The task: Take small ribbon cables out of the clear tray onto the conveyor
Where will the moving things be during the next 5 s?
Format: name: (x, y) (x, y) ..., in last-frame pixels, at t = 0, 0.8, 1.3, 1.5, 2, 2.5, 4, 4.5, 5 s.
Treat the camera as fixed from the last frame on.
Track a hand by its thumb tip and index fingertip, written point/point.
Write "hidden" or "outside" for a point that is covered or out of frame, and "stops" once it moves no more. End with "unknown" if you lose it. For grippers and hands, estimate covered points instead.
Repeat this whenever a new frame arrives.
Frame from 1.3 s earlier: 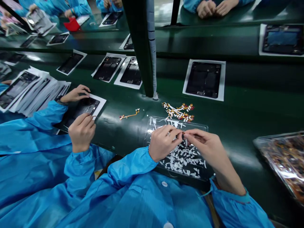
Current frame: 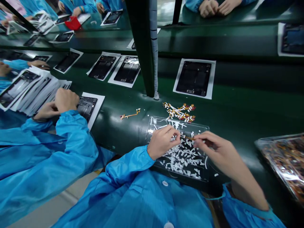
small orange ribbon cable: (187, 137) (190, 134) (189, 133) (189, 133) (187, 133) (185, 132) (127, 101) stops
left hand: (176, 135)/(177, 136) (190, 137)/(190, 131) (188, 134)/(184, 128) (186, 135)/(184, 129) (186, 134)/(184, 127) (183, 131)/(183, 120) (111, 120)/(115, 114) (141, 127)/(141, 128) (163, 129)/(162, 130)
right hand: (196, 141)/(193, 142) (197, 138)/(193, 126) (193, 135)/(192, 136) (192, 135)/(191, 132) (191, 134)/(189, 135) (189, 137)/(187, 135) (123, 97)/(125, 96) (196, 100)/(200, 103) (185, 108)/(184, 109)

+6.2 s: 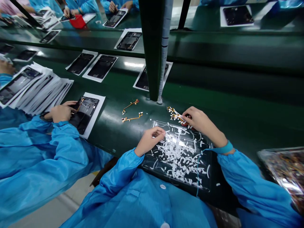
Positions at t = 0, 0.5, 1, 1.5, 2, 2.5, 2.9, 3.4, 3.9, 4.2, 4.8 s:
small orange ribbon cable: hidden hidden hidden (193, 112) (197, 110) (199, 114) (198, 134) (193, 138) stops
left hand: (166, 134)/(165, 135) (165, 135)/(164, 135) (179, 119)/(183, 108) (178, 115)/(178, 115) (185, 117)/(186, 117) (202, 122)/(202, 119) (198, 135)/(198, 134) (189, 137)/(190, 135) (190, 138)/(192, 136) (184, 137)/(187, 138) (188, 141)/(190, 136)
right hand: (182, 116)/(182, 117) (188, 111)/(188, 113) (186, 114)/(184, 115) (197, 110)/(195, 112) (202, 110)/(199, 110) (203, 114)/(201, 112) (201, 136)/(199, 133) (197, 140)/(194, 137) (192, 142)/(189, 138) (194, 143)/(191, 140) (194, 142)/(191, 141)

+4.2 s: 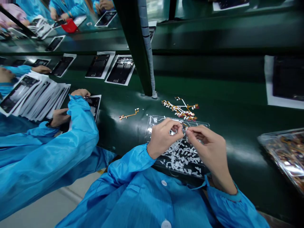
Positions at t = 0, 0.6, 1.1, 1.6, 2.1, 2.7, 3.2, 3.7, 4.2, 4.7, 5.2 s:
small orange ribbon cable: (185, 129) (185, 130) (184, 132) (181, 132) (180, 133) (181, 134) (196, 138) (185, 132) (185, 133) (182, 133) (182, 132)
left hand: (178, 129)/(181, 129) (181, 131)/(183, 126) (180, 130)/(181, 130) (177, 131)/(179, 126) (174, 126)/(176, 122) (173, 131)/(174, 132) (195, 145)/(194, 134) (185, 134)/(185, 133) (183, 133)/(184, 133) (181, 133)/(181, 132) (181, 133)/(181, 133)
right hand: (188, 132)/(184, 131) (188, 132)/(185, 132) (185, 132)/(182, 131) (185, 133)/(182, 135) (184, 138)/(182, 137) (188, 140)/(184, 139) (196, 144)/(192, 117) (192, 136)/(185, 121) (189, 133)/(188, 134) (185, 134)/(185, 133) (185, 133)/(184, 132)

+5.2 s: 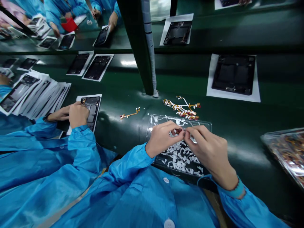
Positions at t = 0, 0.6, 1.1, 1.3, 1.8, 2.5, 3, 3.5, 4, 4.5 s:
small orange ribbon cable: (184, 130) (178, 125) (178, 128) (174, 126) (136, 119) (111, 107) hidden hidden hidden hidden
small orange ribbon cable: hidden hidden hidden hidden hidden hidden hidden (192, 105) (190, 124) (182, 130)
left hand: (183, 132)/(183, 132) (178, 126)/(179, 123) (179, 131)/(179, 120) (171, 128)/(173, 114) (140, 125)/(136, 105) (112, 125)/(114, 124) (136, 123)/(139, 124) (150, 125)/(154, 125) (185, 125)/(189, 122) (180, 130)/(183, 127)
right hand: (187, 132)/(186, 131) (183, 134)/(183, 137) (181, 131)/(181, 129) (191, 133)/(190, 135) (138, 120)/(140, 117) (162, 95)/(165, 98) (182, 99)/(186, 95) (196, 94)/(198, 96) (192, 132)/(191, 131) (183, 133)/(181, 132)

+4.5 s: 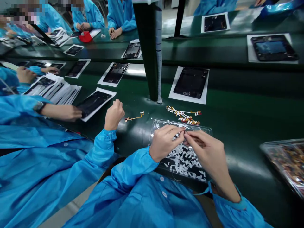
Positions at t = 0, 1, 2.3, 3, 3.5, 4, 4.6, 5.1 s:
small orange ribbon cable: (185, 133) (185, 138) (183, 133) (188, 139) (187, 139) (189, 136) (186, 137) (181, 136)
left hand: (183, 133)/(186, 131) (183, 136)/(184, 134) (168, 126)/(173, 124) (188, 139)/(186, 137) (181, 138)/(183, 139) (184, 142)/(186, 137) (183, 139)/(184, 139) (184, 135)/(181, 137)
right hand: (185, 136)/(183, 135) (185, 135)/(182, 136) (189, 144)/(188, 144) (190, 144)/(187, 142) (192, 143)/(188, 143) (198, 144)/(193, 124) (190, 140)/(187, 137) (185, 139)/(184, 141)

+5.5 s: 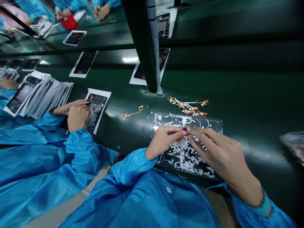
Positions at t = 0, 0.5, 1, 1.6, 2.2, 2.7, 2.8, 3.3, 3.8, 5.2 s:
small orange ribbon cable: (188, 130) (184, 129) (185, 131) (149, 123) (133, 124) stops
small orange ribbon cable: hidden hidden hidden hidden hidden hidden hidden hidden (190, 103) (184, 129)
left hand: (189, 132)/(188, 135) (185, 133)/(186, 133) (184, 133)/(185, 133) (150, 127)/(150, 122) (115, 127)/(117, 124) (152, 135)/(156, 134) (152, 135)/(156, 134) (165, 135)/(169, 135) (167, 134)/(171, 135) (179, 128)/(183, 128)
right hand: (192, 140)/(188, 133) (188, 136)/(184, 130) (192, 131)/(190, 131) (145, 119)/(146, 121) (149, 111)/(149, 113) (181, 107)/(185, 107) (183, 106)/(186, 106) (191, 103)/(192, 105) (193, 100)/(192, 102) (189, 134)/(185, 132)

